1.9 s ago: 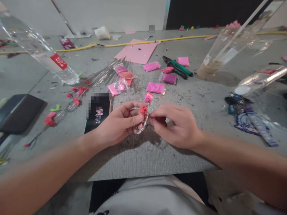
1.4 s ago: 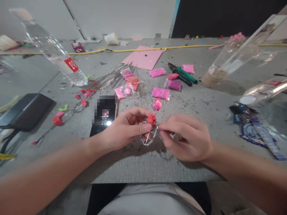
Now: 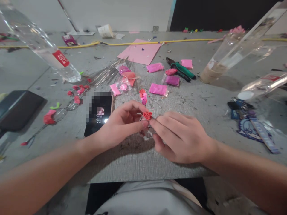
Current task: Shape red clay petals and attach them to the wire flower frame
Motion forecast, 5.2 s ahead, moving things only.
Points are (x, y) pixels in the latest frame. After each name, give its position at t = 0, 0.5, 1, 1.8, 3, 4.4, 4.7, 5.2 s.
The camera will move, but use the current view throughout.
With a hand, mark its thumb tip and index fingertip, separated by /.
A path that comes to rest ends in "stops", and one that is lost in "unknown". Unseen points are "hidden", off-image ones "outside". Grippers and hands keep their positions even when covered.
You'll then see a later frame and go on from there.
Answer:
wire flower frame with red and pink clay petals: (147, 117) (146, 119) (148, 119) (151, 123) (149, 120) (152, 131) stops
left hand: (149, 124)/(146, 115) (148, 121)/(147, 116) (148, 121)/(148, 116) (150, 125)/(152, 120) (150, 122)/(148, 115) (145, 132)/(144, 132) (142, 126)/(143, 128) (135, 123)/(142, 122)
right hand: (155, 135)/(150, 122) (155, 137)/(151, 125) (155, 137)/(152, 126) (160, 139)/(156, 133) (158, 135)/(155, 129) (159, 105)/(159, 112) (161, 101)/(163, 107) (160, 102)/(163, 108)

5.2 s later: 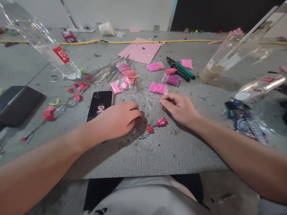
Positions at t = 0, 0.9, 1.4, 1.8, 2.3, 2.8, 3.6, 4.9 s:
wire flower frame with red and pink clay petals: (150, 129) (150, 129) (150, 129) (150, 129) (150, 129) (150, 129) (150, 129) (146, 119)
left hand: (134, 120)/(142, 120) (137, 120)/(136, 123) (140, 116)/(146, 118) (147, 122)/(137, 123) (136, 112)/(146, 110) (140, 110)/(147, 108) (140, 112)/(142, 112) (137, 113)/(138, 116)
right hand: (160, 101)/(162, 107) (159, 102)/(162, 108) (159, 103)/(161, 109) (159, 103)/(162, 110) (160, 107)/(161, 111) (168, 127)/(161, 121) (167, 121)/(167, 123) (160, 110)/(160, 111)

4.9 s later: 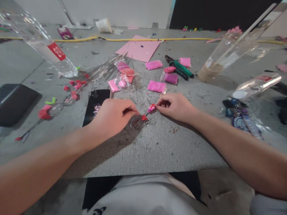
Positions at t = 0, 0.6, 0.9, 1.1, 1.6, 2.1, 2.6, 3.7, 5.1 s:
small clear bag of red clay: (127, 72) (127, 72) (127, 72) (127, 72) (127, 72) (127, 72) hidden (121, 150) (133, 148)
left hand: (135, 112)/(136, 115) (132, 106)/(138, 102) (132, 108)/(136, 109) (131, 106)/(135, 109) (131, 101)/(136, 101) (142, 114)/(144, 96) (141, 71)/(140, 64) (132, 142)/(123, 129) (134, 139)/(130, 145)
right hand: (158, 108)/(159, 110) (156, 105)/(158, 107) (166, 93)/(167, 96) (169, 90)/(170, 94) (158, 99)/(158, 101) (151, 110)/(147, 114) (175, 87)/(166, 88) (127, 140)/(133, 148) (132, 138)/(135, 143)

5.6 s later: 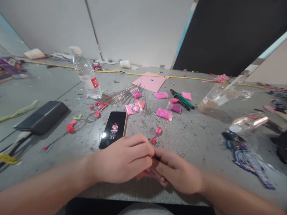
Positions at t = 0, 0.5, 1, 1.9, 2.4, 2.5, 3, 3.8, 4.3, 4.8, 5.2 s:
small clear bag of red clay: (147, 173) (149, 160) (146, 147) (145, 147) (149, 143) (150, 143) (146, 140) (149, 142) (149, 149) (148, 148) (153, 141)
left hand: (149, 161)/(145, 170) (151, 160)/(152, 158) (147, 153)/(156, 134) (154, 163)/(153, 135) (155, 149)/(156, 137) (155, 148)/(155, 139) (152, 144)/(152, 141) (155, 145)/(154, 144) (155, 150)/(153, 152) (156, 149)/(145, 149) (156, 151)/(153, 144)
right hand: (148, 163)/(151, 170) (156, 146)/(158, 155) (155, 141)/(157, 143) (155, 144)/(152, 144) (156, 144)/(153, 138) (155, 146)/(154, 141) (156, 145)/(153, 145) (156, 146)/(153, 148) (152, 155)/(151, 160) (159, 146)/(156, 148) (163, 139)/(168, 128)

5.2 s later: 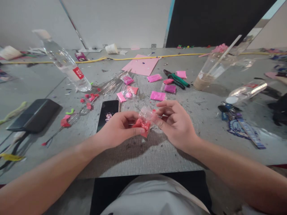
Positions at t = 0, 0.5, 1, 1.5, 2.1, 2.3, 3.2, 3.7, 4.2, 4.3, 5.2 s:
small clear bag of red clay: (144, 122) (145, 123) (147, 120) (148, 124) (147, 118) (147, 117) (151, 116) (153, 114) (147, 124) (146, 123) (148, 135)
left hand: (148, 131)/(145, 126) (149, 131)/(145, 127) (146, 124)/(144, 123) (147, 127)/(145, 127) (150, 130)/(150, 126) (147, 132)/(150, 126) (146, 126)/(140, 132) (147, 127)/(146, 127) (141, 128)/(139, 129) (141, 126)/(140, 126) (147, 129)/(146, 128)
right hand: (153, 119)/(157, 107) (156, 114)/(162, 105) (149, 126)/(150, 115) (149, 128)/(147, 126) (147, 132)/(146, 125) (144, 133)/(146, 127) (144, 129)/(145, 126) (148, 125)/(149, 122) (150, 124)/(150, 117) (150, 123)/(150, 119) (148, 133)/(148, 131)

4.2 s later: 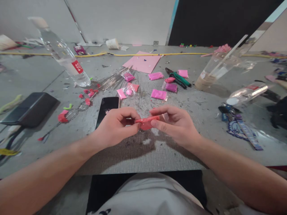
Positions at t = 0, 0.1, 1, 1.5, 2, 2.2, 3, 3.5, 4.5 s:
small clear bag of red clay: (147, 122) (147, 121) (149, 133) (151, 141) (153, 144) (154, 147) (152, 144) (150, 142) (150, 137)
left hand: (141, 126)/(140, 127) (142, 123)/(140, 124) (148, 127)/(146, 126) (147, 130)/(151, 129) (149, 132)/(153, 132) (149, 134)/(154, 134) (149, 134)/(148, 138) (149, 131)/(145, 137) (148, 125)/(144, 131)
right hand: (151, 122)/(151, 115) (151, 121)/(151, 117) (148, 131)/(149, 129) (148, 132)/(154, 135) (152, 133)/(153, 134) (153, 134)/(153, 136) (152, 133)/(154, 135) (151, 129)/(153, 131) (150, 126)/(151, 131)

